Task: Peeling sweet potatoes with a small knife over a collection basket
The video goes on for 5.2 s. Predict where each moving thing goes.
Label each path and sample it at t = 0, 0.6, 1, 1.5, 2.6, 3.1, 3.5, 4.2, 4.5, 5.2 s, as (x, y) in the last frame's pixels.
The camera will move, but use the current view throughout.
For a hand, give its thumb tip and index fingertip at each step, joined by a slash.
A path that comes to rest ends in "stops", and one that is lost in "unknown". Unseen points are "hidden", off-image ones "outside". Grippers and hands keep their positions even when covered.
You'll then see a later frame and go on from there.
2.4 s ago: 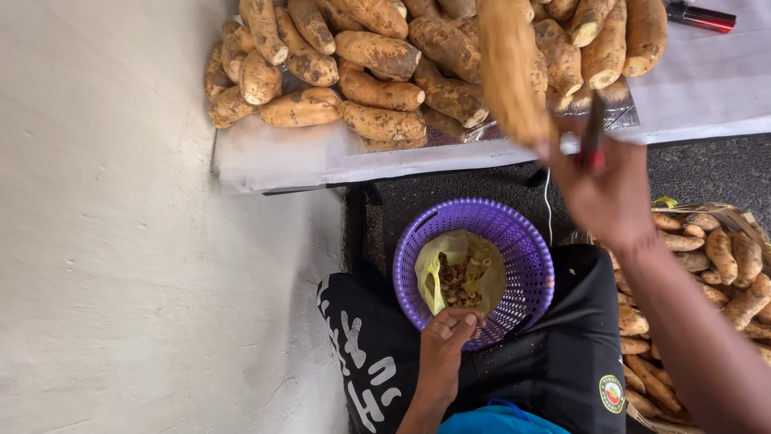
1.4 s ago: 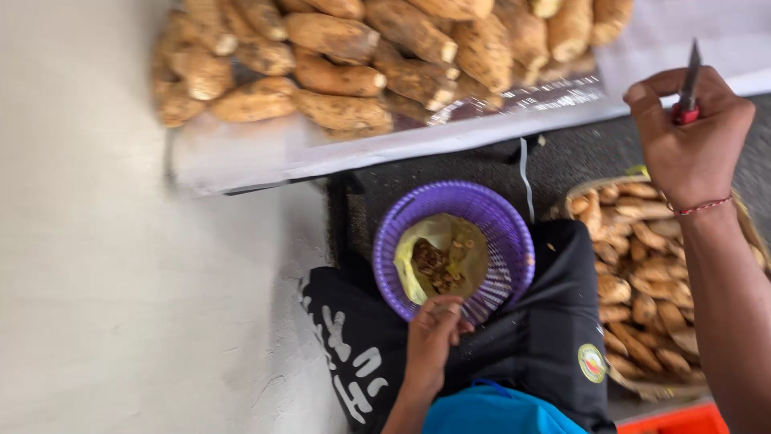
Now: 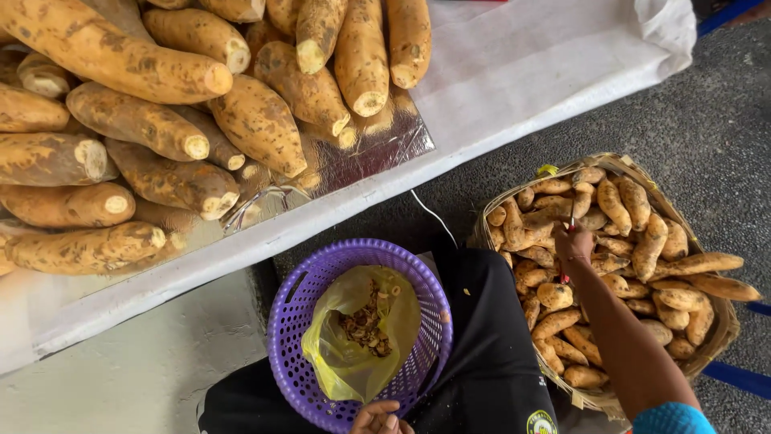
small red-handled knife: (569, 241) (565, 328) (397, 381) (363, 385) (386, 354) (389, 352) (386, 334) (392, 340) (389, 354) (396, 334)
slender sweet potato: (551, 215) (506, 277) (344, 357) (352, 377) (354, 367) (358, 371) (369, 374) (367, 379) (357, 368) (363, 359)
right hand: (557, 222)/(554, 218) (520, 326)/(537, 302) (361, 403)/(372, 372) (320, 408)/(333, 329) (353, 367)/(352, 349) (345, 376)/(349, 346) (356, 345)/(359, 321) (361, 336)/(362, 354) (347, 367)/(353, 344) (362, 347)/(363, 327)

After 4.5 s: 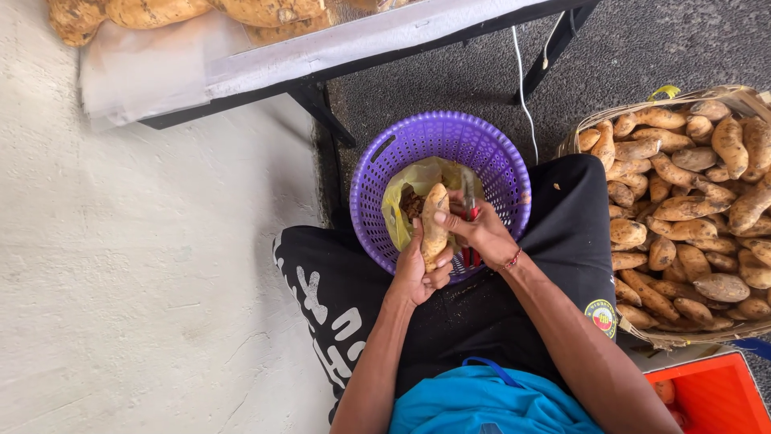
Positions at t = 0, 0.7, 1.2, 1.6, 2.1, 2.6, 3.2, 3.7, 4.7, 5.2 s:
small red-handled knife: (471, 213) (478, 202) (486, 198) (513, 192) (500, 191) (489, 190) (502, 185) (501, 188) (489, 194) (477, 204)
slender sweet potato: (435, 225) (441, 220) (448, 219) (465, 199) (456, 206) (449, 212) (473, 194) (473, 201) (458, 224) (447, 212)
left hand: (415, 224)/(452, 242) (449, 232)/(451, 246) (430, 220)/(457, 254) (422, 225)/(429, 225) (452, 228)/(448, 219) (433, 224)/(456, 252) (443, 228)/(454, 248) (455, 234)/(454, 216) (432, 225)/(457, 257) (425, 224)/(451, 240)
right hand: (432, 213)/(435, 203) (445, 205)/(446, 193) (454, 200)/(452, 190) (480, 178)/(483, 172) (463, 183)/(465, 181) (453, 186)/(459, 183) (470, 171)/(480, 180) (468, 177)/(478, 190) (458, 191)/(466, 204) (441, 210)/(449, 199)

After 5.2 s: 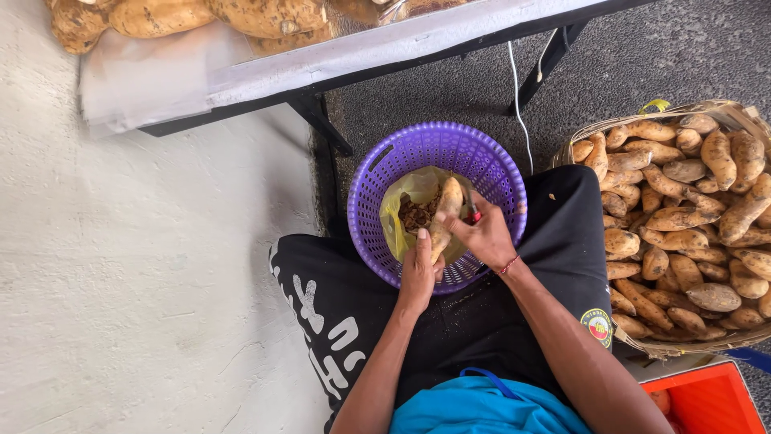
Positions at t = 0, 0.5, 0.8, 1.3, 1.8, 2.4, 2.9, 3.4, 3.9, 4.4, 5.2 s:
small red-handled knife: (473, 211) (485, 206) (471, 218) (472, 215) (494, 201) (471, 257) (469, 265) (470, 267) (488, 270) (516, 254) (503, 234)
slender sweet potato: (445, 218) (452, 219) (436, 228) (437, 228) (429, 246) (442, 259) (443, 263) (442, 269) (451, 279) (449, 283) (434, 251)
left hand: (422, 230)/(449, 247) (458, 246)/(438, 227) (438, 237)/(436, 227) (456, 245)/(426, 222) (443, 249)/(435, 225) (479, 280)/(453, 258) (481, 278)/(455, 262) (481, 273)/(451, 265) (495, 285)/(467, 280) (490, 291)/(464, 287) (402, 240)/(427, 234)
right hand: (439, 216)/(446, 206) (450, 207)/(457, 206) (432, 217)/(433, 211) (430, 219)/(435, 211) (468, 189)/(465, 222) (452, 253)/(485, 259) (449, 265)/(481, 263) (463, 265)/(478, 266) (481, 257)/(495, 264) (504, 253)/(512, 255) (467, 225)/(466, 227)

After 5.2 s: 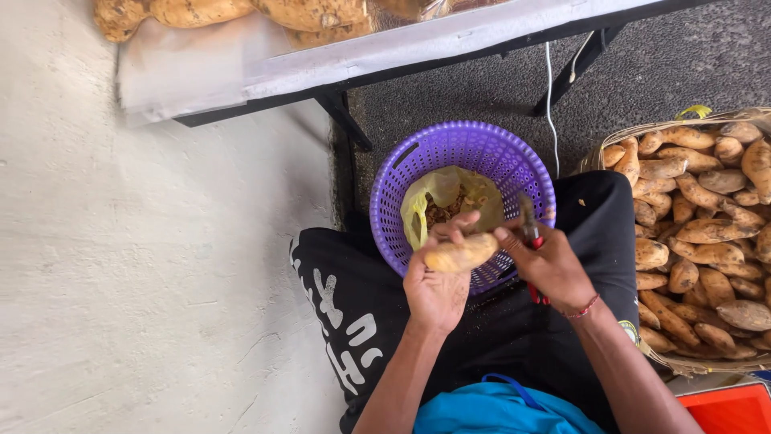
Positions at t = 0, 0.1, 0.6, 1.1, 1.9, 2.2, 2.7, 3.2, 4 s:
small red-handled knife: (532, 239) (552, 227) (565, 234) (512, 274) (508, 279) (538, 259) (511, 286) stops
slender sweet potato: (461, 253) (480, 265) (474, 273) (484, 270) (482, 281) (470, 284) (486, 281) stops
left hand: (430, 241)/(457, 236) (469, 264)/(480, 223) (510, 271)/(495, 275) (531, 294)/(503, 283) (520, 285)/(497, 286) (520, 281)/(485, 290) (533, 304)/(500, 287) (523, 291)/(498, 286) (529, 297)/(500, 283)
right hand: (496, 227)/(493, 229) (505, 224)/(503, 215) (521, 221)/(538, 260) (489, 278)/(525, 270) (501, 272)/(513, 274) (532, 265)/(545, 269) (503, 266)/(520, 278) (496, 276)/(516, 278) (493, 277)/(520, 278)

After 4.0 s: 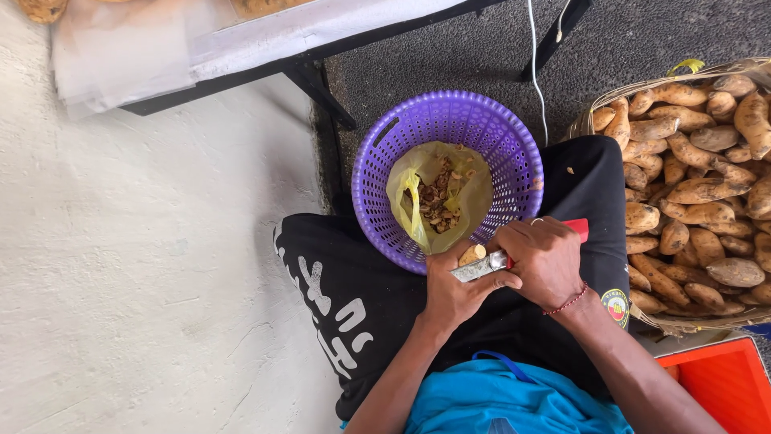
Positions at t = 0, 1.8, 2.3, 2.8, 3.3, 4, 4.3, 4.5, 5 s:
small red-handled knife: (496, 260) (582, 187) (667, 191) (715, 193) (745, 194) (724, 217) (721, 221) (738, 237) (652, 186)
slender sweet potato: (472, 257) (485, 117) hidden hidden hidden hidden hidden hidden hidden
curved sweet potato: (701, 212) (701, 212) (701, 212) (701, 212) (701, 212) (701, 212) (701, 206) (705, 215) (593, 148)
left hand: (517, 276)/(487, 263) (421, 213)/(424, 207) (436, 218)/(440, 213) (434, 217)/(441, 214) (450, 226)/(452, 208) (444, 222)/(445, 205) (448, 218)/(450, 202) (451, 218)/(453, 203) (467, 222)/(471, 199)
right hand: (480, 257)/(508, 256) (532, 175)/(510, 203) unknown

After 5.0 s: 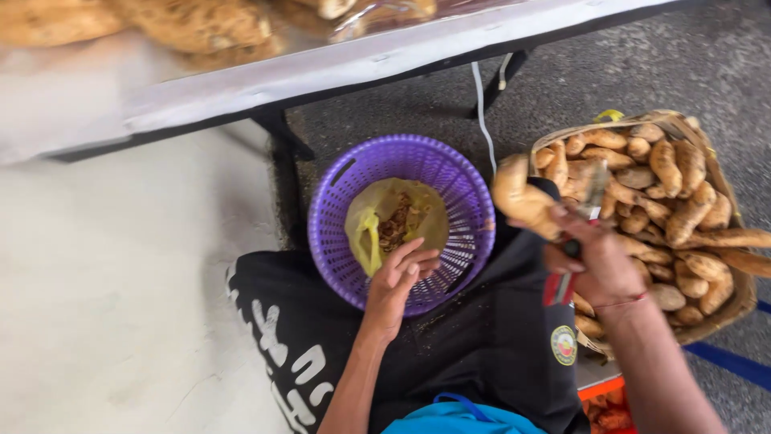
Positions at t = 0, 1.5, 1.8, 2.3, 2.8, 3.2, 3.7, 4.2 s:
small red-handled knife: (581, 229) (431, 228) (441, 224) (447, 223) (440, 229) (439, 234) (446, 228) (457, 224)
curved sweet potato: (525, 201) (392, 255) (399, 254) (408, 253) (391, 245) (385, 250) (401, 258) (398, 273)
left hand: (416, 264)/(421, 238) (418, 263)/(415, 253) (415, 266)/(416, 251) (405, 264)/(418, 249) (387, 252)/(415, 243) (423, 266)/(406, 242) (395, 259)/(415, 267) (420, 283)/(424, 265)
right hand: (551, 212)/(545, 219) (401, 223)/(414, 228) (405, 221)/(410, 229) (421, 208)/(423, 230) (405, 231)/(402, 216) (401, 242)/(400, 216) (414, 236)/(407, 222) (424, 221)/(420, 235)

